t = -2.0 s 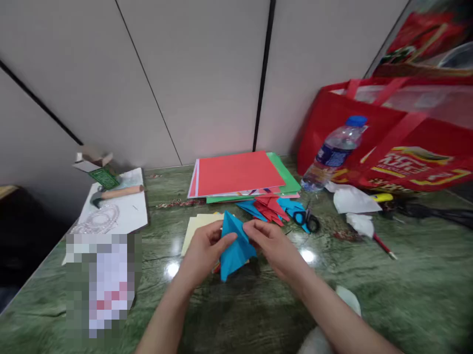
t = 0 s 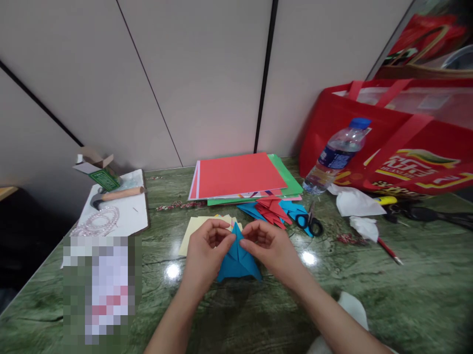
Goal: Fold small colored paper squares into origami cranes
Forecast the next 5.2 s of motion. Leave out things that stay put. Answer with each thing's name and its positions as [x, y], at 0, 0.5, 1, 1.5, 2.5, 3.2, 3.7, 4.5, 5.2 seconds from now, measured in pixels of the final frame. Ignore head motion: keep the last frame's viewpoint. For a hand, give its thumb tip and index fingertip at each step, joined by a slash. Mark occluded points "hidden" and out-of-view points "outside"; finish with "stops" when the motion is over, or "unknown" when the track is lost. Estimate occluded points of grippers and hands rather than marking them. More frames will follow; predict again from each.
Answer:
blue origami paper: [238, 257] [242, 266] [235, 256] [230, 251] [233, 250] [235, 245] [240, 230] stops
left hand: [237, 236]/[230, 230] [244, 239]/[239, 257] [242, 238]/[234, 246] [241, 241]/[236, 242] [243, 245]/[237, 248] [246, 244]/[242, 246] [248, 254]/[235, 219] [253, 245]/[246, 245] [255, 253]/[254, 243]
right hand: [240, 242]/[243, 237] [242, 244]/[233, 230] [241, 253]/[231, 231] [242, 240]/[234, 234] [239, 253]/[244, 244] [241, 252]/[250, 246] [247, 235]/[247, 229] [242, 241]/[246, 231] [246, 236]/[248, 229]

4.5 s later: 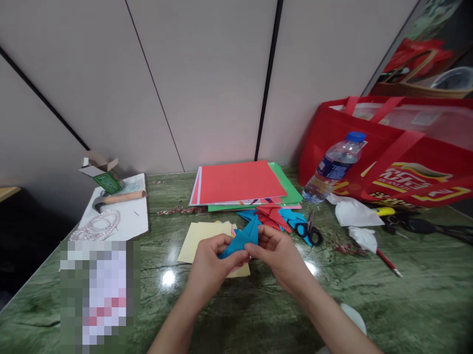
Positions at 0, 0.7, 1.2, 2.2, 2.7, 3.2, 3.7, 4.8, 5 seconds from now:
blue origami paper: [243, 239] [243, 239] [242, 237] [261, 260] [263, 258] [250, 253] [244, 240] [231, 253] [234, 256]
right hand: [243, 248]/[247, 238] [247, 243]/[249, 236] [245, 244]/[246, 246] [247, 236]/[253, 247] [256, 227]/[255, 240] [250, 235]/[249, 235] [252, 236]/[263, 233] [244, 243]/[239, 234] [248, 237]/[245, 234]

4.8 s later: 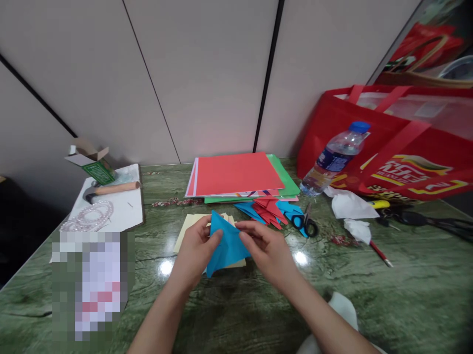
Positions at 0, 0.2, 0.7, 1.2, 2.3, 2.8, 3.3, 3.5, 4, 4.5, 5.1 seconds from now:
blue origami paper: [226, 245] [229, 247] [225, 244] [228, 246] [220, 252] [224, 244] [234, 260] [238, 264] [241, 264] stops
left hand: [229, 230]/[227, 218] [230, 232]/[228, 224] [226, 229]/[221, 220] [233, 237]/[227, 224] [235, 241]/[235, 251] [215, 216]/[221, 214] [236, 239]/[235, 233] [237, 241]/[233, 237] [238, 238]/[237, 240] [239, 238]/[240, 242] [234, 236]/[237, 229]
right hand: [240, 235]/[234, 226] [244, 229]/[241, 226] [240, 243]/[230, 228] [241, 244]/[238, 241] [239, 245]/[234, 225] [242, 237]/[241, 220] [244, 236]/[241, 229] [242, 239]/[239, 230] [244, 244]/[242, 229] [245, 239]/[244, 229] [246, 235]/[244, 229]

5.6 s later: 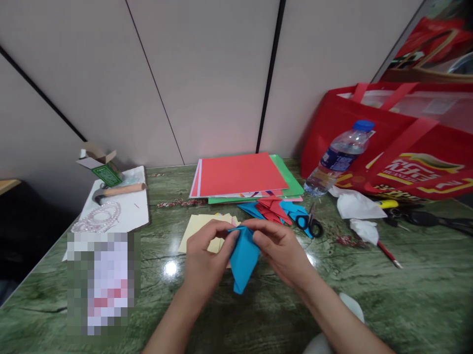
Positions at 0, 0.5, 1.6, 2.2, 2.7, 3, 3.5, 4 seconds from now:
blue origami paper: [243, 256] [239, 250] [258, 251] [238, 259] [234, 261] [235, 261] [236, 264] [235, 267]
left hand: [236, 233]/[237, 231] [234, 231]/[236, 231] [241, 236]/[246, 238] [242, 238]/[244, 240] [242, 239]/[245, 238] [242, 242]/[250, 240] [241, 245]/[249, 243] [244, 246]/[250, 243]
right hand: [249, 235]/[244, 226] [251, 244]/[248, 223] [263, 222]/[263, 213] [248, 243]/[248, 232] [248, 247]/[248, 236] [248, 247]/[249, 239] [250, 249]/[252, 240] [250, 251]/[252, 241]

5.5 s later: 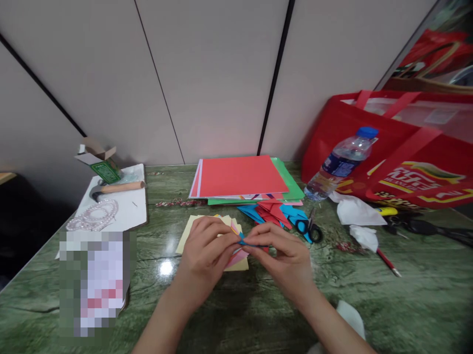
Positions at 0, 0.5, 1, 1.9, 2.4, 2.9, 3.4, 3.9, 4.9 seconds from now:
blue origami paper: [242, 242] [244, 237] [248, 226] [248, 236] [244, 237] [248, 250] [247, 249] [249, 255] [240, 237]
left hand: [238, 243]/[244, 245] [231, 242]/[243, 244] [228, 226]/[227, 217] [249, 240]/[249, 247] [244, 238]/[243, 246] [251, 247]/[248, 247] [251, 239]/[249, 244] [253, 244]/[253, 253] [238, 231]/[240, 235]
right hand: [246, 246]/[243, 245] [255, 232]/[255, 223] [250, 237]/[258, 217] [243, 246]/[250, 241] [252, 230]/[248, 232] [248, 236]/[251, 234] [250, 235]/[257, 229] [246, 239]/[249, 232] [249, 231]/[246, 232]

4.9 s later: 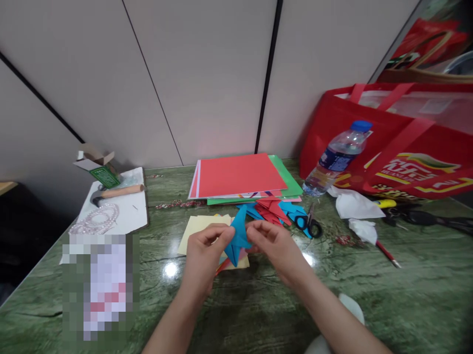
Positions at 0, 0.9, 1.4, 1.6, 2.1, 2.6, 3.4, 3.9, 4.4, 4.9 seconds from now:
blue origami paper: [238, 236] [232, 228] [239, 231] [241, 230] [251, 209] [257, 214] stops
pale yellow paper square: [196, 227] [196, 227] [196, 227] [196, 227] [196, 227] [201, 232] [212, 215] [240, 242] [225, 240] [228, 246]
left hand: [236, 229]/[238, 234] [239, 232]/[237, 241] [245, 237]/[247, 249] [246, 237]/[246, 250] [227, 236]/[226, 224] [220, 257]/[215, 220] [214, 231]/[219, 212] [222, 222]/[215, 209] [222, 230]/[224, 219] [223, 231]/[228, 224]
right hand: [246, 229]/[244, 230] [243, 234]/[244, 234] [262, 217]/[264, 229] [263, 215]/[263, 228] [255, 220]/[258, 229] [263, 218]/[266, 221] [252, 220]/[246, 224] [245, 232]/[241, 227] [245, 239]/[241, 226] [237, 254]/[237, 246]

